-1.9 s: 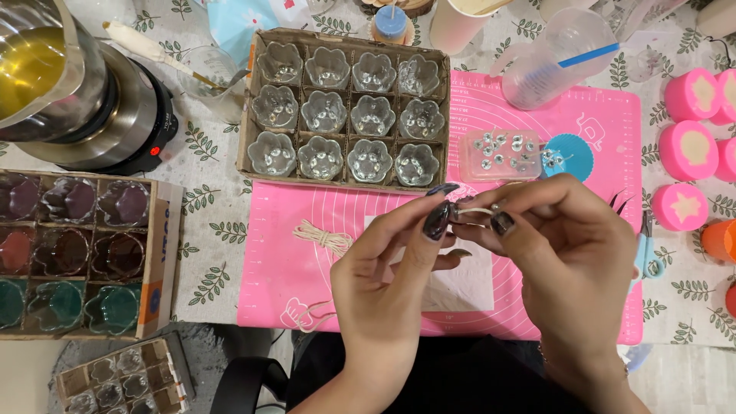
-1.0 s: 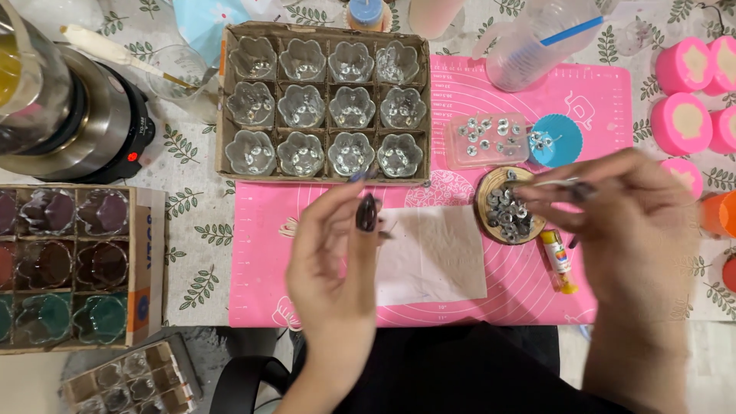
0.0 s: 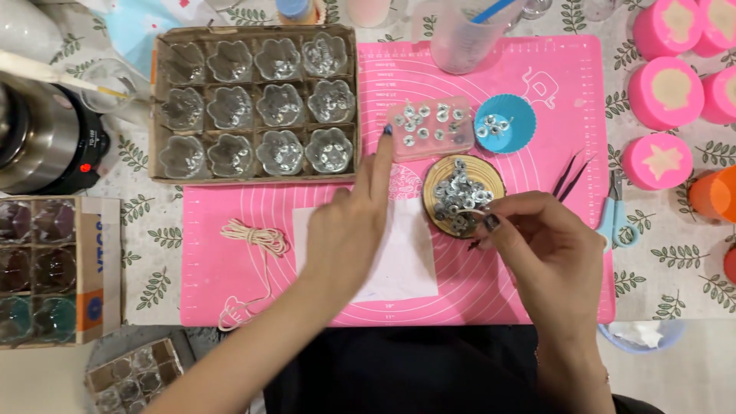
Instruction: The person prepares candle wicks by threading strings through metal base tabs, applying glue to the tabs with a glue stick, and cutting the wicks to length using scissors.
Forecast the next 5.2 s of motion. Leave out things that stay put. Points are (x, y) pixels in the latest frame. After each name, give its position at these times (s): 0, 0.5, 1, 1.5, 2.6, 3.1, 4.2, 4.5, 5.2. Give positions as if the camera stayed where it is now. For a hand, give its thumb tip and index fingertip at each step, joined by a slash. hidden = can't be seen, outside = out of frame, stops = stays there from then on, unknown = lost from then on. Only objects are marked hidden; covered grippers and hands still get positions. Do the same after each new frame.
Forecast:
short white wick piece: (471, 212) (492, 210) (477, 221) (469, 229) (466, 231) (402, 244) (390, 254) stops
left hand: (369, 192)/(379, 130) (367, 213)/(373, 140) (359, 217)/(366, 164) (360, 219)/(364, 175) (372, 217)/(366, 194) (388, 262)/(370, 219) (385, 263)/(364, 225) stops
right hand: (498, 221)/(494, 208) (517, 221)/(513, 212) (500, 232)/(497, 220) (490, 240)/(487, 227) (487, 240)/(484, 231) (415, 253)/(416, 245) (405, 258)/(406, 250) stops

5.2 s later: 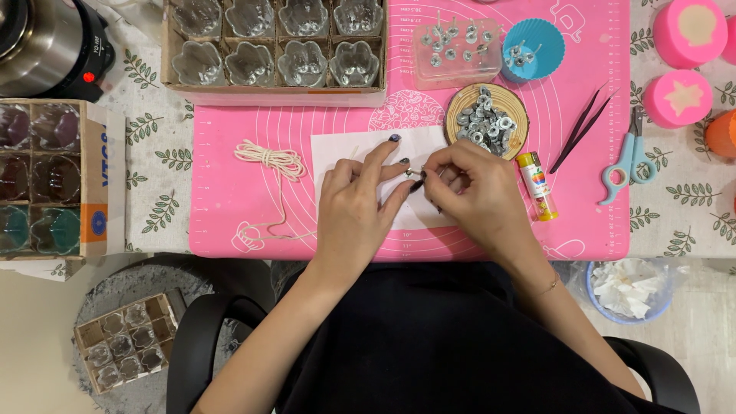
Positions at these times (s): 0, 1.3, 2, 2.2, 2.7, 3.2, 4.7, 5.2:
left hand: (409, 185)/(394, 142) (411, 200)/(393, 146) (417, 194)/(403, 133) (416, 188)/(406, 131) (414, 187)/(406, 135) (407, 191)/(397, 134) (404, 190)/(390, 117) (404, 192)/(391, 118)

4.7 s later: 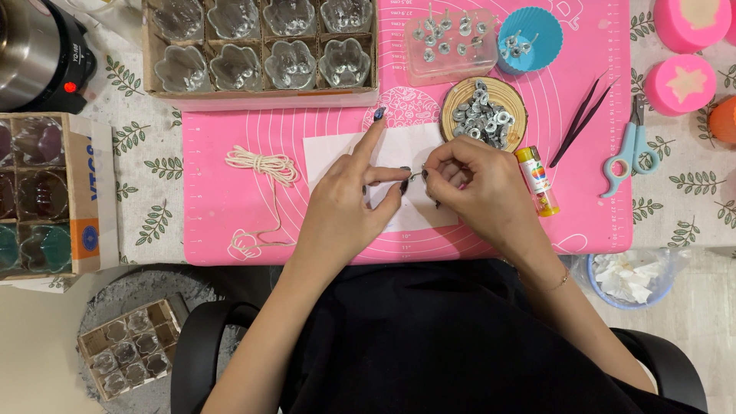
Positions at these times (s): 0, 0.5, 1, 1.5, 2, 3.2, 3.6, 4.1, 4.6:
round metal wick tab: (408, 176) (408, 176) (409, 178) (412, 179) (412, 179) (412, 179) (413, 192) (424, 227) (417, 244)
left hand: (396, 189)/(378, 114) (395, 191)/(379, 115) (396, 190)/(378, 115) (392, 198)/(378, 124) (393, 203)/(381, 129) (413, 208)/(383, 140) (416, 214)/(399, 152) (419, 241)/(397, 185) (408, 247)/(380, 200)
right hand: (430, 174)/(434, 170) (430, 174)/(432, 168) (430, 176)/(433, 170) (431, 175)/(433, 169) (443, 185)/(439, 157) (427, 179)/(424, 170) (479, 171)/(474, 160) (457, 177)/(453, 166) (450, 180)/(448, 168)

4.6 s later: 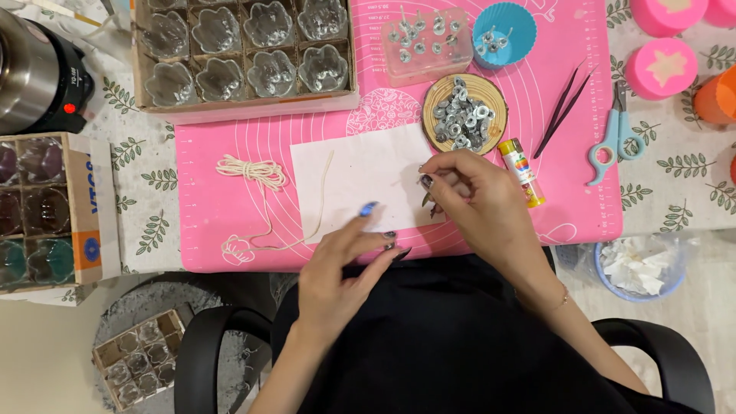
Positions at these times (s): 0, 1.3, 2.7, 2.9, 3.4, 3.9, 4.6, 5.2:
short white wick piece: (397, 169) (397, 169) (397, 169) (397, 169) (397, 169) (397, 169) (468, 145) (524, 126)
round metal wick tab: (389, 245) (385, 189) (420, 144) hidden hidden hidden hidden hidden
left hand: (394, 250)/(362, 206) (387, 205)/(259, 96) (369, 168)/(304, 88) (397, 181)/(351, 86) (376, 181)/(372, 131) (300, 167)/(297, 139) (339, 151)/(327, 106) (460, 96)/(464, 76)
right hand: (432, 183)/(430, 172) (428, 183)/(391, 183) (414, 170)/(400, 159) (686, 141)/(678, 123) (702, 244)/(702, 255) (674, 206)/(659, 193) (411, 182)/(414, 172) (543, 134)/(530, 126)

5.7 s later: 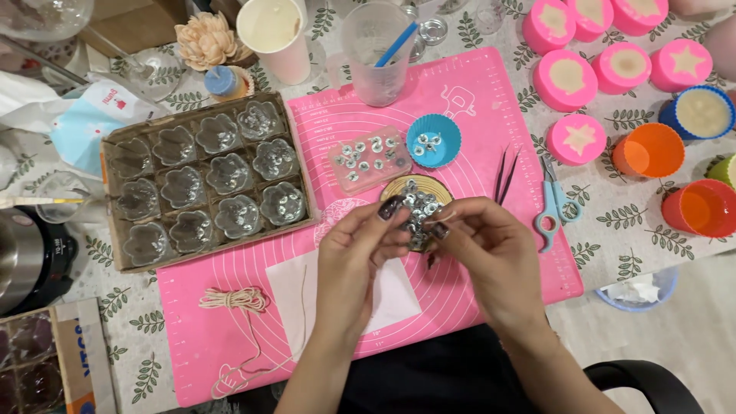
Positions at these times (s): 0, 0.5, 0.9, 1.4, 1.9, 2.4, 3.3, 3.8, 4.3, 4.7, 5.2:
short white wick piece: (442, 220) (421, 231) (405, 229) (389, 229) (382, 231) (379, 237) (374, 249) (369, 253) (380, 247) (403, 201) (428, 152)
round metal wick tab: (405, 204) (392, 223) (385, 231) (371, 229) (371, 233) (373, 244) (365, 251) (360, 253) (373, 247) (401, 203) (432, 155)
left hand: (382, 213)/(393, 201) (366, 240)/(385, 217) (370, 252)/(370, 227) (363, 253)/(359, 227) (364, 257)/(360, 225) (361, 245)/(365, 268) (352, 254)/(360, 258) (352, 252)/(353, 264) (362, 251)/(355, 249) (364, 240)/(353, 207) (373, 238)/(366, 212)
right hand: (448, 228)/(443, 217) (413, 239)/(411, 224) (401, 237)/(399, 223) (391, 248)/(390, 217) (396, 238)/(388, 222) (386, 255)/(378, 240) (375, 264)/(366, 241) (379, 264)/(370, 242) (383, 260)/(376, 233) (442, 172)/(442, 162) (481, 134)/(480, 126)

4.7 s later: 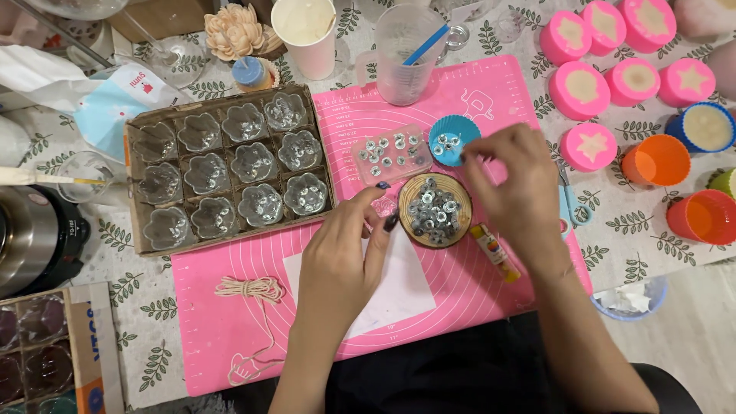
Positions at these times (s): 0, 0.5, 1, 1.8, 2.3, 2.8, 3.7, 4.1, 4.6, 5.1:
short white wick piece: (423, 194) (448, 148) stops
round metal wick tab: (421, 196) (451, 151) stops
round metal wick tab: hidden hidden hidden hidden (441, 192) (430, 187) (293, 251) (291, 261) (287, 263) hidden
left hand: (386, 228)/(378, 194) (394, 226)/(388, 201) (394, 230)/(392, 210) (412, 223)/(409, 199) (438, 209)/(432, 181) (415, 199)/(426, 189) (278, 280)/(295, 252) (278, 280)/(306, 257) (272, 278)/(290, 255) (326, 291)/(311, 271)
right hand: (463, 164)/(464, 155) (504, 128)/(503, 121) (466, 207)/(460, 191) (457, 195)/(456, 186) (454, 192)/(446, 187) (461, 189)/(452, 187) (342, 288)/(338, 279) (347, 297)/(343, 289) (351, 296)/(342, 282) (369, 296)/(352, 287)

